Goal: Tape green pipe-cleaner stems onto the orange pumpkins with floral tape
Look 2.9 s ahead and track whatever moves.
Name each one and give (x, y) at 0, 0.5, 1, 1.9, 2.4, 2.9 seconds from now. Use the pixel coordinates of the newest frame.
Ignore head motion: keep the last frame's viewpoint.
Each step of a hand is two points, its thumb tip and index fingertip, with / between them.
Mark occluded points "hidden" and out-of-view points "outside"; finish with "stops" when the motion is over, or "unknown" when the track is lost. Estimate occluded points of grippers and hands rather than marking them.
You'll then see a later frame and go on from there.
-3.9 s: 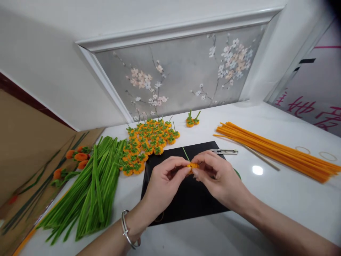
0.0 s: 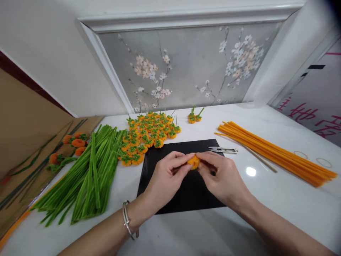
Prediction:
orange pipe-cleaner pumpkin with green stem: (194, 162) (195, 162) (193, 158) (191, 161) (177, 149) (156, 152)
left hand: (192, 165)/(197, 154) (193, 166)/(199, 154) (191, 162)/(195, 151) (190, 159)/(194, 152) (174, 149)/(175, 141) (149, 159)/(159, 157)
right hand: (200, 164)/(191, 157) (199, 164)/(192, 159) (197, 162)/(190, 153) (200, 165)/(191, 165) (206, 156)/(198, 147) (200, 162)/(189, 155)

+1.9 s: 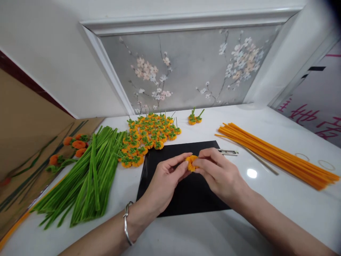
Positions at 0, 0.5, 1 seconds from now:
orange pipe-cleaner pumpkin with green stem: (192, 163) (177, 151) (156, 153)
left hand: (190, 161)/(194, 154) (174, 151)/(175, 143) (150, 161)/(159, 158)
right hand: (200, 167)/(191, 167) (206, 158)/(198, 149) (201, 164)/(190, 157)

